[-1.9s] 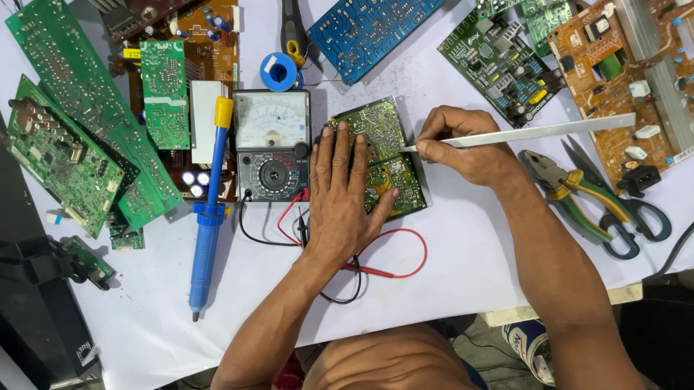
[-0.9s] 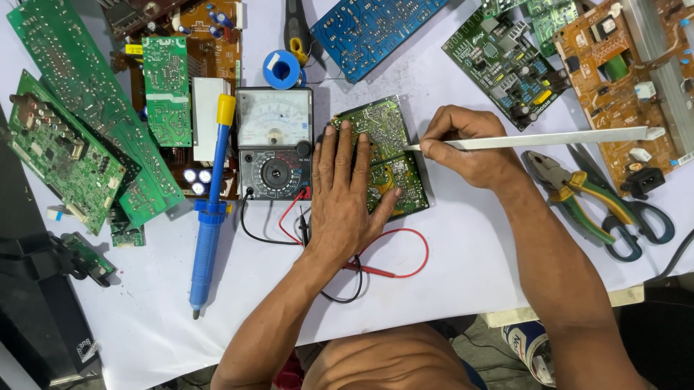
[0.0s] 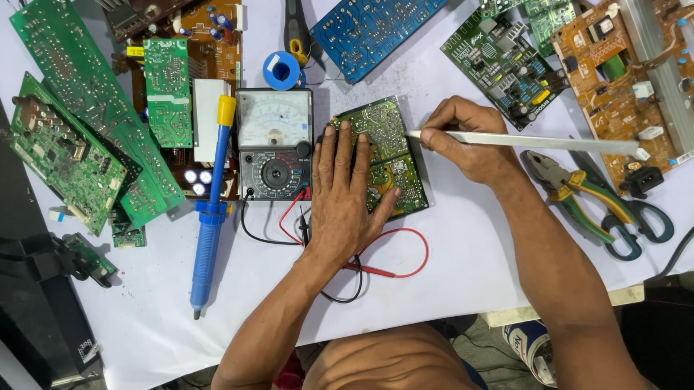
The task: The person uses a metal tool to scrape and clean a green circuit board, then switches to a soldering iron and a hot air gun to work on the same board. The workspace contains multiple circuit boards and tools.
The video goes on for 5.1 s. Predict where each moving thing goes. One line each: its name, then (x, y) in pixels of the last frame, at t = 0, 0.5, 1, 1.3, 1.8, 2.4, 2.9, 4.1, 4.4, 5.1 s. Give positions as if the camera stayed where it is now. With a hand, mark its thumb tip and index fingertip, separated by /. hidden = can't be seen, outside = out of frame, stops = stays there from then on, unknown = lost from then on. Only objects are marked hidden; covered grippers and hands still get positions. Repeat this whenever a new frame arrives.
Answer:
long flat metal scraper: (523, 141) (525, 133) (520, 143) (513, 146) (512, 143) (500, 151) (504, 147) (504, 145) (499, 147) (498, 147)
right hand: (426, 136)/(427, 129) (429, 139)/(428, 132) (423, 140)/(422, 131) (418, 143)/(417, 134) (417, 136)/(417, 127) (411, 141)/(410, 130) (407, 148)/(406, 140) (412, 140)/(414, 133) stops

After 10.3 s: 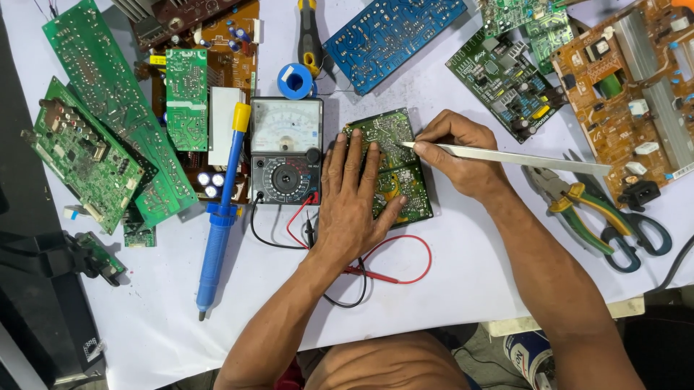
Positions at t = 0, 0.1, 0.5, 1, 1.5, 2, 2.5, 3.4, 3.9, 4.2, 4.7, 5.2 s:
left hand: (405, 195)/(376, 144) (404, 195)/(377, 144) (404, 195)/(377, 144) (404, 196)/(377, 143) (404, 196)/(377, 143) (405, 195)/(373, 139) (405, 195)/(383, 147) (405, 195)/(389, 149) (405, 195)/(390, 149) unknown

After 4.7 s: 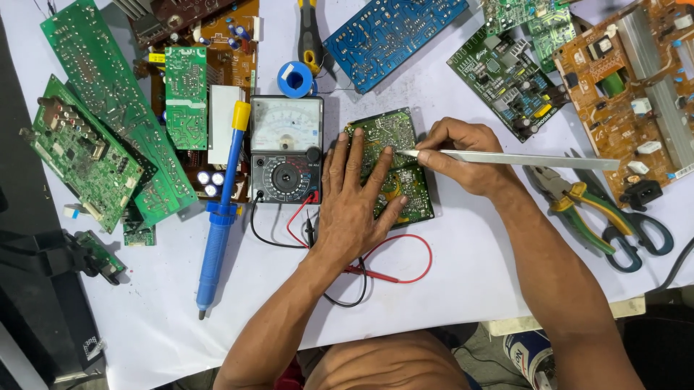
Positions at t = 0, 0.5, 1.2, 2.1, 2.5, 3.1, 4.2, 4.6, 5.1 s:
long flat metal scraper: (509, 159) (510, 160) (507, 161) (503, 165) (508, 163) (518, 153) (512, 156) (516, 157) (526, 149)
right hand: (419, 156)/(420, 150) (420, 153)/(422, 149) (422, 152)/(422, 148) (421, 149)/(423, 141) (421, 155)/(423, 148) (425, 150)/(426, 146) (430, 138)/(432, 130) (429, 142)/(433, 136) (434, 142)/(436, 138)

